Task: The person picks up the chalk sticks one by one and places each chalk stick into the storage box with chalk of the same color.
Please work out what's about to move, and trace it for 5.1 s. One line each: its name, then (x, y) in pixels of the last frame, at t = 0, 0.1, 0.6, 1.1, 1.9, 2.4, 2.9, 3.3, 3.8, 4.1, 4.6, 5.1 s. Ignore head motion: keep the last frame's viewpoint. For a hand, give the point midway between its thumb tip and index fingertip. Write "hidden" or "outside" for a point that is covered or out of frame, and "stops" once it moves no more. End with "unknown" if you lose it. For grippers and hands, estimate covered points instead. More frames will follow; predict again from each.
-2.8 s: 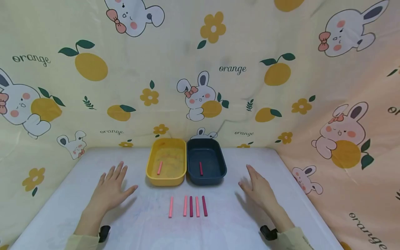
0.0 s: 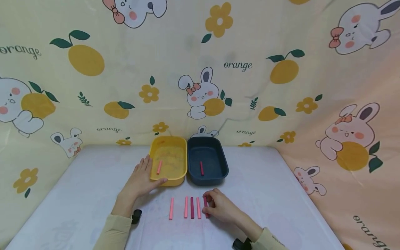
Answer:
dark red chalk stick: (206, 206) (206, 206) (207, 207) (208, 207) (210, 188) (208, 177) (204, 171) (203, 167) (200, 164) (199, 164) (196, 165) (195, 167)
right hand: (206, 203) (206, 203) (207, 202) (207, 200) (211, 180) (210, 169) (208, 162) (206, 158) (203, 156) (201, 157) (198, 158) (197, 160)

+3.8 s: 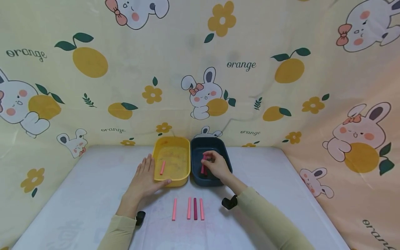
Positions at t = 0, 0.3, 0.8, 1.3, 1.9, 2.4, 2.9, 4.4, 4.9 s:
dark red chalk stick: (203, 165) (202, 165) (199, 166) (198, 167) stops
right hand: (207, 157) (205, 158) (201, 159) (201, 161) (199, 162) (199, 163) (199, 163) (213, 177) (209, 197)

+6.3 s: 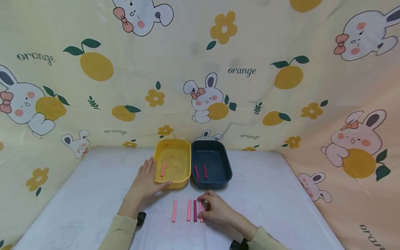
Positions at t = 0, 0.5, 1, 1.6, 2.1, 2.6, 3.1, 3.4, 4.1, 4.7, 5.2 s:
pink chalk stick: (201, 210) (202, 211) (202, 210) (202, 209) (199, 200) (195, 188) (187, 180) (182, 174) (169, 167) (166, 168) (166, 170)
right hand: (201, 208) (202, 209) (202, 207) (202, 203) (202, 193) (198, 181) (191, 172) (185, 167) (173, 160) (170, 160) (170, 163)

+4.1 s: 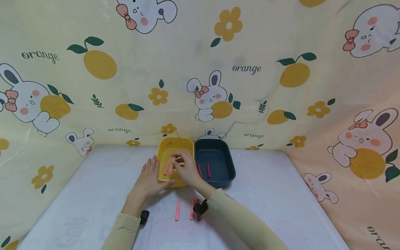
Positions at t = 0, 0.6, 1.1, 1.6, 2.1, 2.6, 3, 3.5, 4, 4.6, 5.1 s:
right hand: (176, 159) (173, 159) (173, 162) (174, 162) (172, 162) (172, 160) (172, 159) (171, 155) (177, 155) (188, 165) (194, 179)

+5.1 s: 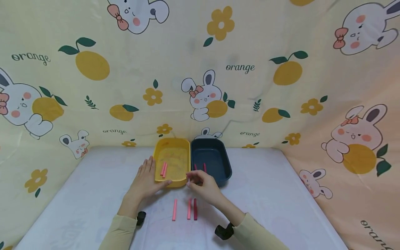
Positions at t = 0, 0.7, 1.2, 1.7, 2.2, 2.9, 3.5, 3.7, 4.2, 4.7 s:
dark red chalk stick: (195, 210) (195, 210) (195, 208) (195, 208) (195, 209) (195, 210) (195, 211) (196, 210) (196, 204) (200, 195)
right hand: (190, 179) (196, 201) (196, 206) (195, 207) (195, 206) (195, 205) (196, 206) (197, 204) (199, 196) (203, 188)

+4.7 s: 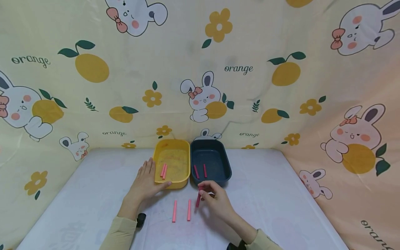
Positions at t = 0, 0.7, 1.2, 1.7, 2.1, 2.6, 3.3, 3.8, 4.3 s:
dark red chalk stick: (199, 197) (206, 184) (210, 178) (212, 173) (211, 171) (210, 170) stops
right hand: (203, 189) (210, 177) (215, 170) (216, 164) (215, 161) (213, 161) stops

